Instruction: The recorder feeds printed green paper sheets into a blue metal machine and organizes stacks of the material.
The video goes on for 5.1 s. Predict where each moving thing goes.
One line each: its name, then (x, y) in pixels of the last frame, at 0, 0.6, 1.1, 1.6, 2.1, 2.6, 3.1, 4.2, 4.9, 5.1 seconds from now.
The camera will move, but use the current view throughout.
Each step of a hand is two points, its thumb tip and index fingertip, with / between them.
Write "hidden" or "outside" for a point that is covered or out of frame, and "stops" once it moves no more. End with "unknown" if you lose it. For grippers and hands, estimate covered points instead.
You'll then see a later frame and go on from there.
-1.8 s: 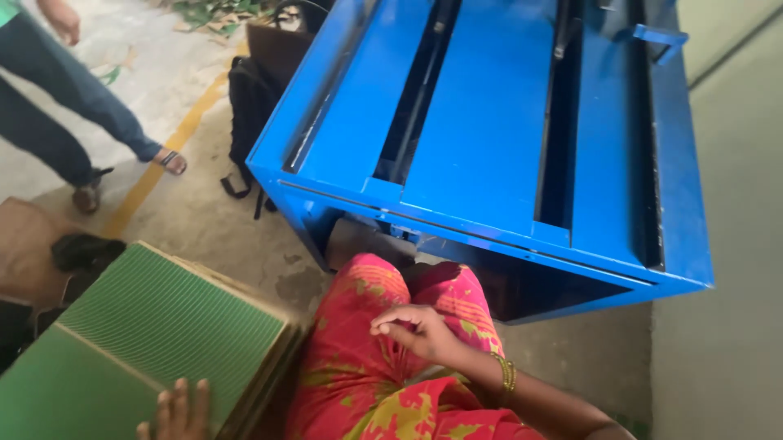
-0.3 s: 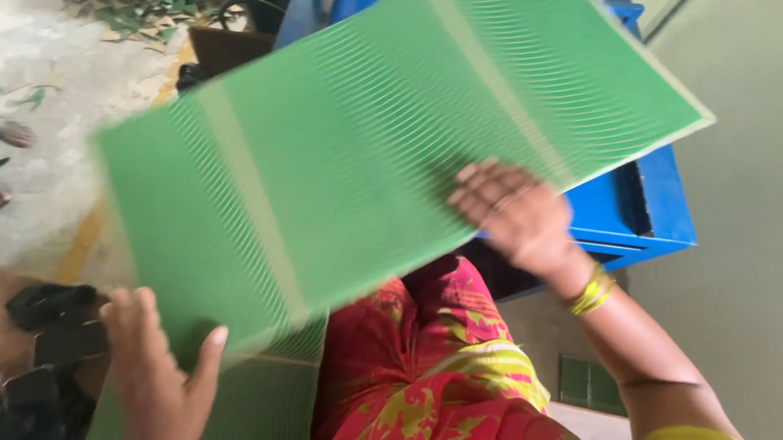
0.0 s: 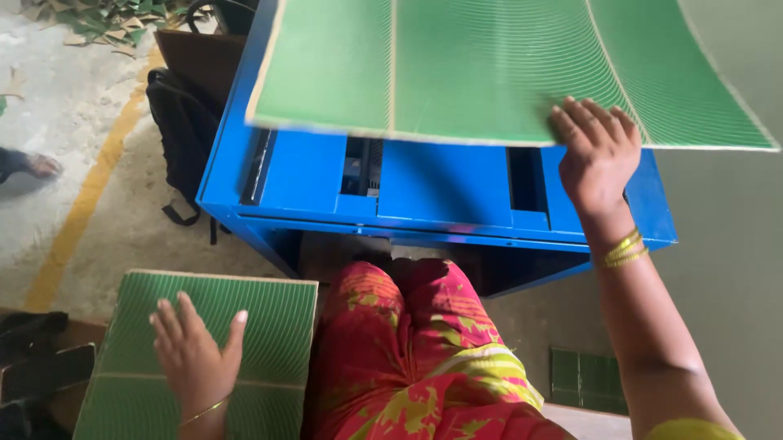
green leaf-printed paper sheet: (495, 61) (468, 83) (445, 113) (457, 108) (458, 87) outside stops
green leaf-printed paper sheet: (208, 373) (208, 373) (218, 378) (223, 382) (219, 360) (219, 360) (219, 355) (285, 366) (427, 192) (525, 100)
green leaf-printed paper sheet: hidden hidden hidden hidden hidden hidden hidden (135, 337) (135, 337) (238, 361)
left hand: (240, 317)/(175, 297) (182, 366)/(125, 377) (152, 388)/(99, 412) (165, 373)/(123, 378) (330, 147)/(328, 117) (318, 171)/(293, 136) unknown
right hand: (568, 127)/(551, 115) (511, 144)/(491, 124) (499, 194)/(474, 176) (406, 151)/(409, 125) (432, 131)/(449, 99) (442, 231)/(439, 205) (357, 363)/(334, 355) (377, 382)/(362, 374) (487, 236)/(476, 228) (578, 172)/(570, 164)

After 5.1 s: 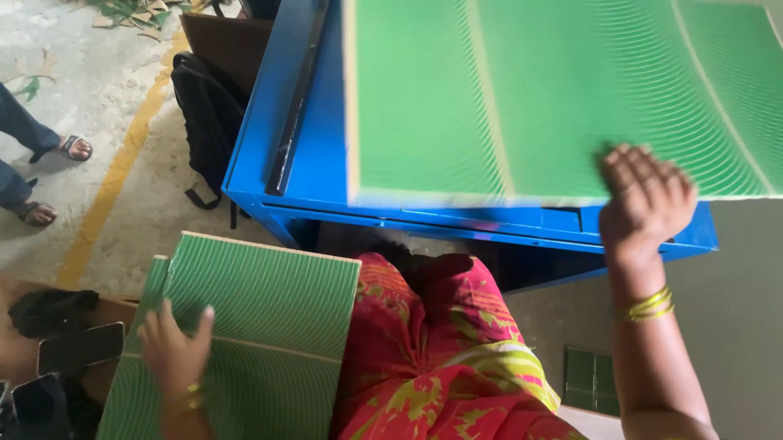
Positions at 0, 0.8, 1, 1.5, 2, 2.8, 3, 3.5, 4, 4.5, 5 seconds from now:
green leaf-printed paper sheet: (563, 92) (493, 61) (483, 95) outside stops
green leaf-printed paper sheet: (251, 348) (251, 336) (251, 336) (260, 342) (269, 357) (434, 215) (546, 174) (633, 180) (628, 247) (567, 218) (544, 201)
left hand: (212, 312)/(169, 298) (209, 328)/(166, 332) (213, 325)/(170, 326) (161, 359)/(145, 364) (149, 379)/(146, 396) (349, 197)/(325, 155) (397, 201)/(348, 156) (388, 198)/(385, 177) (412, 239)/(425, 238) (349, 245)/(362, 243) (318, 241)/(329, 224)
right hand: (613, 170)/(605, 161) (472, 132)/(468, 112) (468, 168)/(468, 145) (442, 244)/(433, 220) (349, 413)/(321, 417) (542, 248)/(526, 223) (636, 248)/(625, 224) (703, 290)/(698, 252) (690, 313)/(683, 277) (678, 268)/(683, 254) (650, 271)/(649, 239)

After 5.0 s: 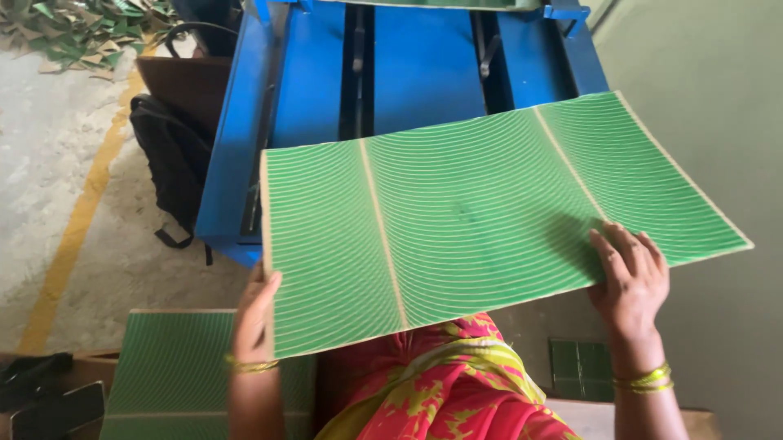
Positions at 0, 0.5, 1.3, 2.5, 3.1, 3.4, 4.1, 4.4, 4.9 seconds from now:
green leaf-printed paper sheet: (477, 220) (441, 134) (437, 114) outside stops
green leaf-printed paper sheet: (196, 381) (196, 381) (196, 381) (213, 420) (292, 298) (409, 279) (466, 252) (466, 247) (471, 239)
left hand: (277, 273)/(287, 253) (236, 218)/(232, 178) (306, 169)/(312, 152) (180, 381)/(133, 381) (167, 369)/(90, 360) (238, 320)/(190, 298) (266, 286)/(262, 252) (266, 286)/(263, 251) (250, 295)/(258, 252)
right hand: (599, 261)/(594, 231) (601, 187)/(592, 162) (546, 166)/(548, 156) (321, 424)/(301, 419) (428, 265)/(410, 255) (550, 281)/(534, 263) (551, 280)/(563, 256) (574, 265)/(571, 255) (575, 261)/(575, 251)

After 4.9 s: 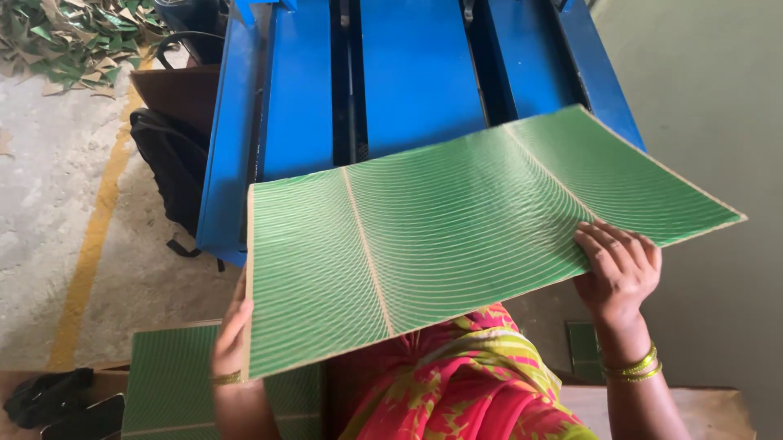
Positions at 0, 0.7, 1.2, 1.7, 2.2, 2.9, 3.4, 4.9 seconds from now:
green leaf-printed paper sheet: (455, 230) (445, 77) (421, 79) (432, 115) (383, 119) (383, 119) (383, 119) hidden
green leaf-printed paper sheet: (196, 389) (196, 389) (196, 389) (196, 389) (196, 389) outside (211, 372) (435, 220)
left hand: (255, 301)/(261, 258) (231, 140)/(230, 115) (268, 129)/(269, 111) (297, 188)/(302, 163) (282, 285)/(267, 264) (192, 376)/(143, 379) (176, 395)/(116, 388) (263, 293)/(250, 261)
right hand: (578, 245)/(577, 234) (630, 118)/(616, 106) (527, 124)/(525, 106) (541, 185)/(546, 166) (501, 209)/(499, 196) (319, 400)/(303, 401) (366, 312)/(337, 305) (555, 262)/(546, 239)

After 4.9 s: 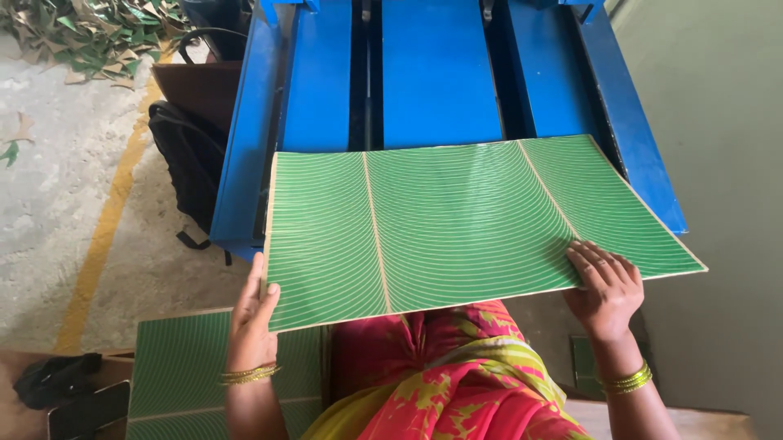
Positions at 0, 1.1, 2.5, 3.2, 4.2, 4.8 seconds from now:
green leaf-printed paper sheet: (459, 226) (449, 190) (419, 124) (425, 51) stops
green leaf-printed paper sheet: (214, 381) (214, 381) (214, 381) outside (421, 295) (442, 266)
left hand: (276, 288)/(263, 255) (237, 256)/(221, 224) (303, 211)/(301, 184) (199, 398)/(170, 382) (251, 338)/(223, 308) (259, 303)/(241, 265)
right hand: (575, 273)/(567, 249) (581, 243)/(565, 219) (553, 170)/(559, 159) (316, 425)/(287, 429) (572, 279)/(560, 263) (557, 277)/(553, 260)

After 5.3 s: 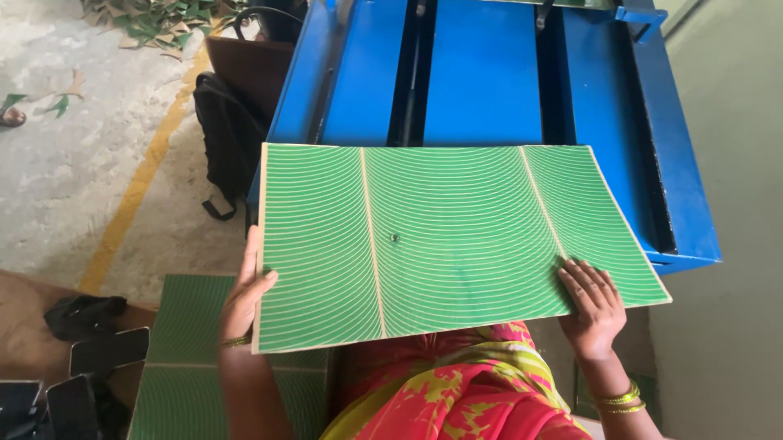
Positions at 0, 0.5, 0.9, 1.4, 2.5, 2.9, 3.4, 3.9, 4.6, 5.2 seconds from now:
green leaf-printed paper sheet: (455, 238) (464, 232) (480, 224) (492, 134) (474, 131) (468, 104) (468, 104) (468, 104) (468, 104) hidden
green leaf-printed paper sheet: (208, 373) (208, 373) (208, 373) (208, 373) (208, 373) (208, 373) (208, 373) (119, 427) (320, 245) (483, 201)
left hand: (272, 276)/(258, 230) (274, 277)/(270, 226) (287, 265)/(280, 230) (283, 151)/(286, 130) (345, 145)/(349, 132) (336, 201)/(346, 175) (178, 326)/(162, 303) (178, 342)/(149, 324) (164, 324)/(121, 309) (217, 238)/(259, 216)
right hand: (564, 288)/(561, 268) (582, 280)/(580, 266) (594, 282)/(589, 265) (670, 194)/(661, 187) (582, 192)/(590, 180) (590, 195)/(597, 187) (321, 377)/(284, 351) (318, 405)/(307, 398) (454, 297)/(435, 282) (592, 282)/(576, 261)

